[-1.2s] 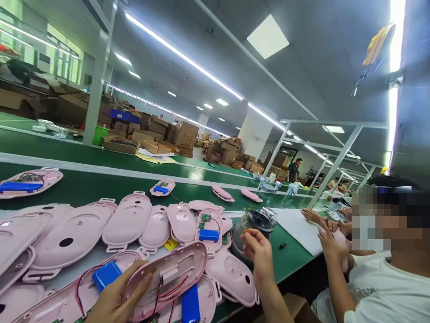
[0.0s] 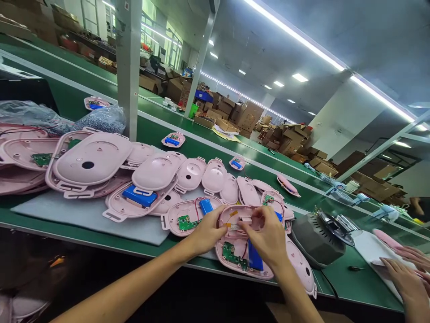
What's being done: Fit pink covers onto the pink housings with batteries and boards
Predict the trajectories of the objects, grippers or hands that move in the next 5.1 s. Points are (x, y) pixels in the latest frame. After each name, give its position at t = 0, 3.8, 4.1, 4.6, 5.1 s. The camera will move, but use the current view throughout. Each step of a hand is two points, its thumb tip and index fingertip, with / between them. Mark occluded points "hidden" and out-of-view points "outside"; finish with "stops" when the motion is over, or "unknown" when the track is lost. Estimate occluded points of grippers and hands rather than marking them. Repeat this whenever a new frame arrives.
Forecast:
pink cover with red wires: (242, 220) (298, 187) stops
pink housing with battery and board: (237, 164) (247, 242) (245, 232) (242, 242) (238, 254)
left hand: (229, 228)/(237, 208) (227, 233)/(232, 226) (243, 222)/(234, 212) unknown
right hand: (243, 220)/(256, 217) (246, 222)/(242, 208) (415, 309)/(407, 305) outside outside

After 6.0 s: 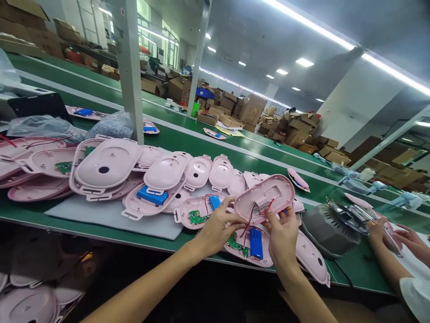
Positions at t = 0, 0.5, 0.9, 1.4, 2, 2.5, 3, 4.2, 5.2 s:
pink cover with red wires: (264, 199) (256, 211) (245, 209) (239, 208) (251, 211) (251, 215) (236, 211) (241, 208) (240, 212)
left hand: (246, 226)/(251, 225) (235, 213)/(230, 205) (235, 214)/(232, 202) (239, 211)/(236, 201) (243, 208)/(235, 199) (240, 211)/(239, 202) (235, 213)/(239, 202) (238, 205)/(228, 199) (233, 204)/(226, 197)
right hand: (267, 208)/(277, 203) (252, 222)/(261, 214) (247, 211)/(247, 195) (242, 208)/(239, 204) (331, 201)/(326, 202) (278, 205)/(277, 211) (240, 209)/(241, 212) (321, 195)/(321, 195) (320, 195)/(320, 196)

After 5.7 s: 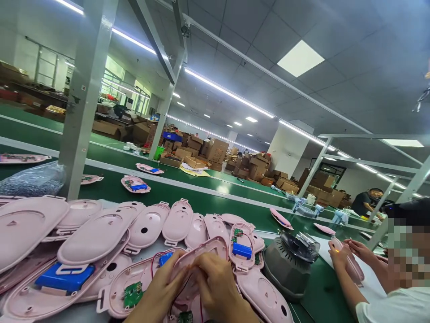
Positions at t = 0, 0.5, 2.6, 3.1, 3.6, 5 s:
pink housing with battery and board: (191, 310) (191, 310) (212, 210) (219, 207) (225, 204) (225, 204)
pink cover with red wires: (198, 262) (202, 261) (216, 205) (221, 202) (226, 199) (226, 199)
pink housing with battery and board: (136, 185) (136, 185) (136, 185) (122, 197) (195, 240) hidden
left hand: (188, 264)/(187, 250) (184, 271)/(185, 257) unknown
right hand: (198, 274)/(194, 278) (191, 288)/(192, 298) (204, 212)/(213, 207) (165, 201)/(167, 202) (224, 227)/(226, 226) outside

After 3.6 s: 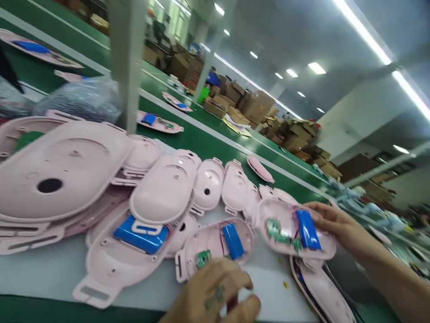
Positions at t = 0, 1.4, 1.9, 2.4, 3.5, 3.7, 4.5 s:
pink housing with battery and board: (294, 230) hidden (288, 301) stops
pink cover with red wires: hidden outside outside outside (305, 266) (308, 274) (283, 254)
right hand: (308, 212)/(299, 206) outside outside outside (337, 272)/(316, 250) (334, 275)/(316, 258) (370, 258)/(356, 254)

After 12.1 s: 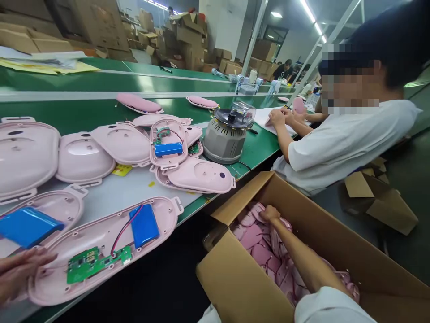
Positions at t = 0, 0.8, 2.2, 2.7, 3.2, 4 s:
pink cover with red wires: hidden (234, 187) (36, 258) (62, 246) (85, 235) (35, 279)
right hand: (260, 211)/(264, 213) (242, 198)/(242, 191) (22, 248)/(28, 234) (246, 124)/(245, 131) (244, 124)/(248, 132) (41, 251)/(42, 252)

